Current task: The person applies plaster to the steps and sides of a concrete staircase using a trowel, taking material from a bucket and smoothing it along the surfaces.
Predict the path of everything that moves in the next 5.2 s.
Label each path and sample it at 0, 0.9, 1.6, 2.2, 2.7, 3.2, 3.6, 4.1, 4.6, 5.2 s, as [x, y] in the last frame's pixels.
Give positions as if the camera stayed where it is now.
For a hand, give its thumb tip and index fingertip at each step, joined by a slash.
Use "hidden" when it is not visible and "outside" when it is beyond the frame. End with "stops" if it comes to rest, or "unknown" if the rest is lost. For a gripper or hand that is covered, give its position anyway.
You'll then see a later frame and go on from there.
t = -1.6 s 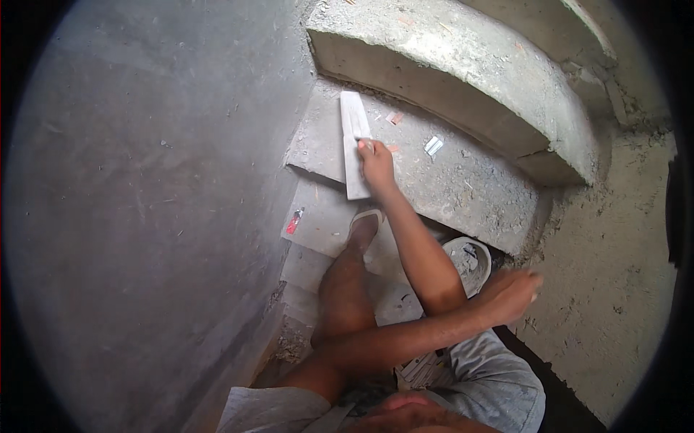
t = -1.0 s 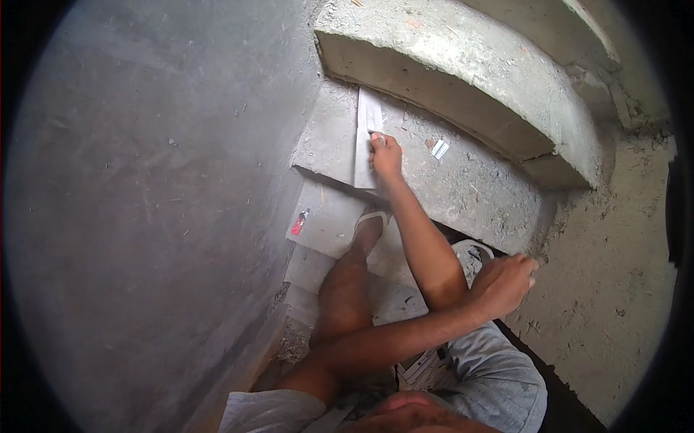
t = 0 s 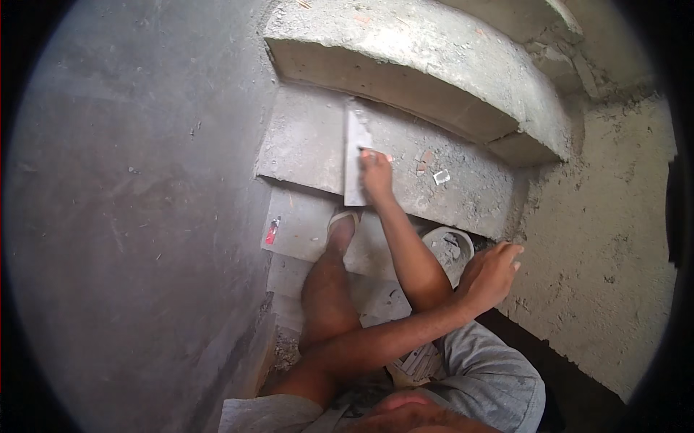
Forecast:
rectangular plastering trowel: [357, 152] [372, 197] [300, 215] [301, 226] [304, 217] [301, 202] [300, 201] [306, 200] [327, 194] [384, 179]
left hand: [516, 265]/[517, 248] [514, 291]/[513, 283] [511, 277]/[508, 266] [513, 279]/[511, 268] [515, 273]/[515, 259] [512, 263]/[511, 248] [513, 268]/[512, 253] [510, 274]/[508, 263] [509, 293]/[511, 279] [507, 302]/[510, 289]
right hand: [364, 152]/[365, 152] [386, 201]/[392, 198] [310, 209]/[323, 203] [312, 211]/[324, 203] [311, 207]/[322, 199] [310, 199]/[320, 191] [312, 199]/[324, 191] [314, 192]/[327, 184] [339, 189]/[338, 194] [391, 181]/[395, 180]

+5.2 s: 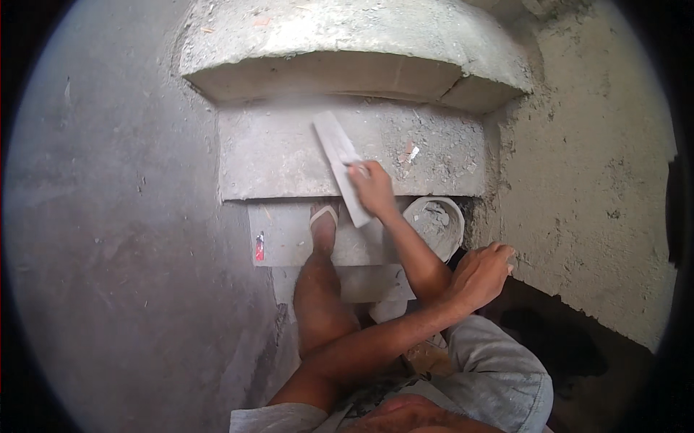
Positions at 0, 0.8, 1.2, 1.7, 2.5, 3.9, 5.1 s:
rectangular plastering trowel: [345, 167] [415, 163] [409, 161] [411, 198] [450, 168] [436, 253] [464, 169]
left hand: [504, 265]/[505, 249] [504, 274]/[505, 259] [503, 278]/[504, 263] [503, 280]/[505, 265] [501, 277]/[503, 262] [502, 281]/[502, 266] [501, 274]/[502, 258]
right hand: [351, 167]/[357, 164] [426, 166]/[422, 169] [423, 164]/[417, 166] [425, 202]/[428, 198] [455, 162]/[463, 164] [455, 257]/[448, 257] [470, 165]/[473, 168]

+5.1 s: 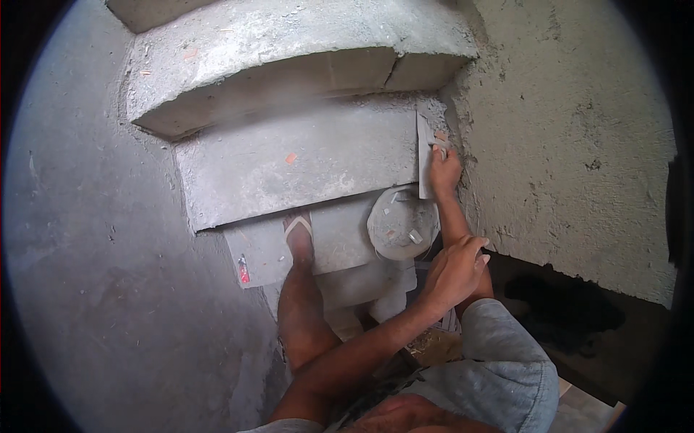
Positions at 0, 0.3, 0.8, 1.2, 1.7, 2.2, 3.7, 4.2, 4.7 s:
rectangular plastering trowel: [429, 150] [427, 153] [427, 189] [417, 250] [394, 200] [422, 149] [407, 188] [423, 188] [430, 172]
right hand: [434, 146]/[439, 148] [428, 148]/[439, 147] [431, 200]/[438, 194] [434, 249]/[436, 248] [412, 203]/[409, 202] [423, 149]/[418, 153] [424, 182]/[427, 183] [436, 187]/[438, 188] [441, 172]/[447, 174]

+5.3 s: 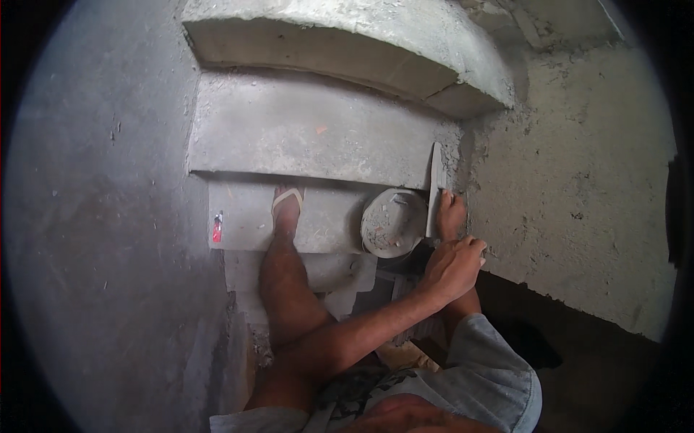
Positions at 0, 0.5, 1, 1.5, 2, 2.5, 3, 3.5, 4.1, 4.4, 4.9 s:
rectangular plastering trowel: [436, 189] [441, 171] [445, 174] [429, 240] [438, 259] [444, 225] [451, 212] [447, 195] [439, 169] [443, 181] [424, 249]
right hand: [449, 187]/[452, 194] [450, 164]/[458, 170] [450, 178]/[457, 181] [436, 246]/[440, 242] [434, 266]/[439, 258] [451, 230]/[455, 229] [457, 208]/[462, 210] [454, 193]/[459, 194] [448, 167]/[454, 166] [449, 187]/[457, 184] [430, 259]/[435, 253]

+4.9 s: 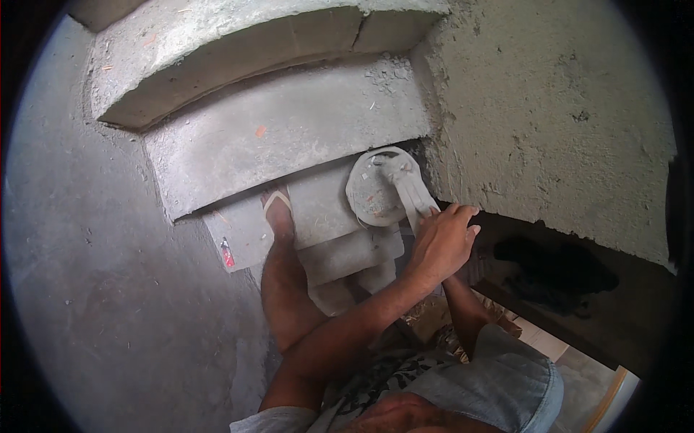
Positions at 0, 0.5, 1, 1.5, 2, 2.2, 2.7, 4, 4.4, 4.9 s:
rectangular plastering trowel: [419, 206] [391, 162] [404, 109] [404, 131] [404, 111] [378, 115] [396, 108] [406, 107] [417, 132] [403, 215]
right hand: [428, 215]/[433, 205] [403, 162]/[411, 152] [412, 108]/[412, 107] [417, 128]/[419, 126] [413, 108]/[417, 107] [394, 109]/[397, 106] [409, 105]/[405, 107] [414, 108]/[424, 102] [425, 138]/[436, 130] [425, 211]/[428, 201]

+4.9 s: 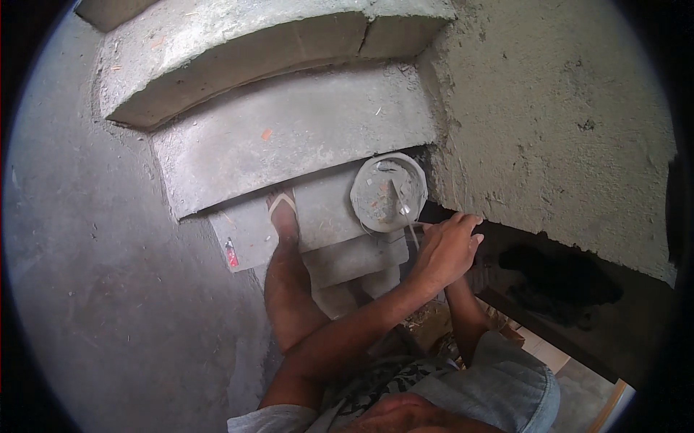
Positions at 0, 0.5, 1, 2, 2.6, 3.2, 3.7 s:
rectangular plastering trowel: [408, 222] [396, 149] [392, 117] [407, 120] [416, 114] [414, 116] [417, 169]
right hand: [430, 219]/[434, 208] [410, 151]/[416, 142] [406, 111]/[411, 110] [422, 116]/[420, 116] [424, 113]/[432, 110] [415, 119]/[425, 107] [423, 178]/[433, 163]

